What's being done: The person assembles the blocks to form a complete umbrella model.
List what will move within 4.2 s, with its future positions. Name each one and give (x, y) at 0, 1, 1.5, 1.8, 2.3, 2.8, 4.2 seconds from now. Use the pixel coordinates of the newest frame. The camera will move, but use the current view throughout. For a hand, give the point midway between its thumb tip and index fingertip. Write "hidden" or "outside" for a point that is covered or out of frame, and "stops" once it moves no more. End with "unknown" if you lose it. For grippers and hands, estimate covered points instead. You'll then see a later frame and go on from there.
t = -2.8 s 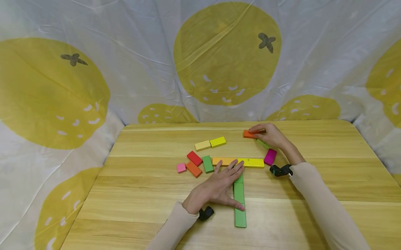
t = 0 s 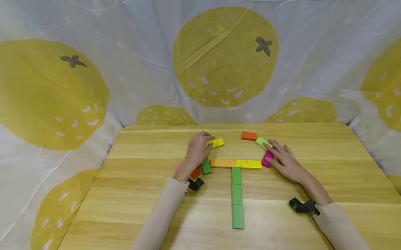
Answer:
short yellow block: (216, 143) (222, 140) (232, 135) stops
left hand: (211, 142) (218, 142) (228, 138) (228, 138) (229, 137) (222, 135) (201, 149)

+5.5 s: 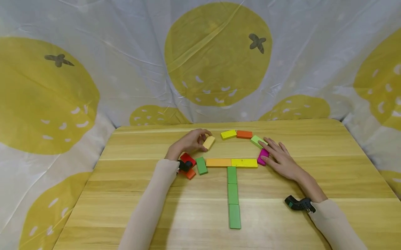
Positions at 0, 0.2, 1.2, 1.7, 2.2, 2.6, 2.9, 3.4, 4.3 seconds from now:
green block: (202, 165) (202, 165) (202, 165) (202, 165) (202, 165) (202, 165) (202, 165) (201, 164) (203, 153)
left hand: (206, 144) (207, 143) (212, 142) (211, 141) (211, 141) (202, 145) (196, 162) (196, 166) (198, 155)

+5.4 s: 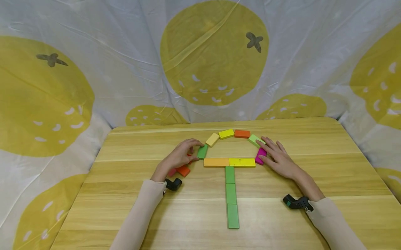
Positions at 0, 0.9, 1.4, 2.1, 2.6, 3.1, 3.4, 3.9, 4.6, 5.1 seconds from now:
left hand: (197, 153) (198, 153) (203, 140) (208, 139) (220, 133) (221, 135) (222, 136) (234, 134) (236, 135) (233, 134)

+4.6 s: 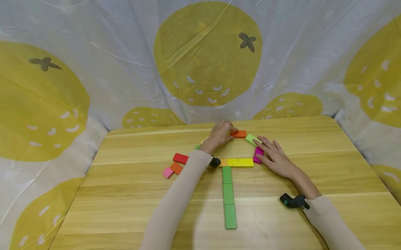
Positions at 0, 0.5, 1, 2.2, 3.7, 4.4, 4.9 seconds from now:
left hand: (233, 135) (229, 134) (224, 134) (193, 155) (194, 154) (194, 155) (210, 169)

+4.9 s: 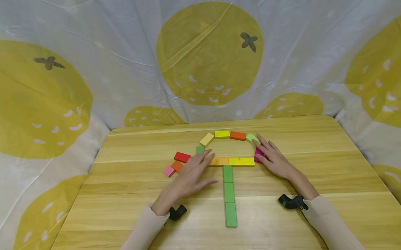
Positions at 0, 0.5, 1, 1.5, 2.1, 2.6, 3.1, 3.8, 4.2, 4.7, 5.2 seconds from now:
left hand: (211, 167) (229, 197) (231, 200) (232, 199) (232, 196) unknown

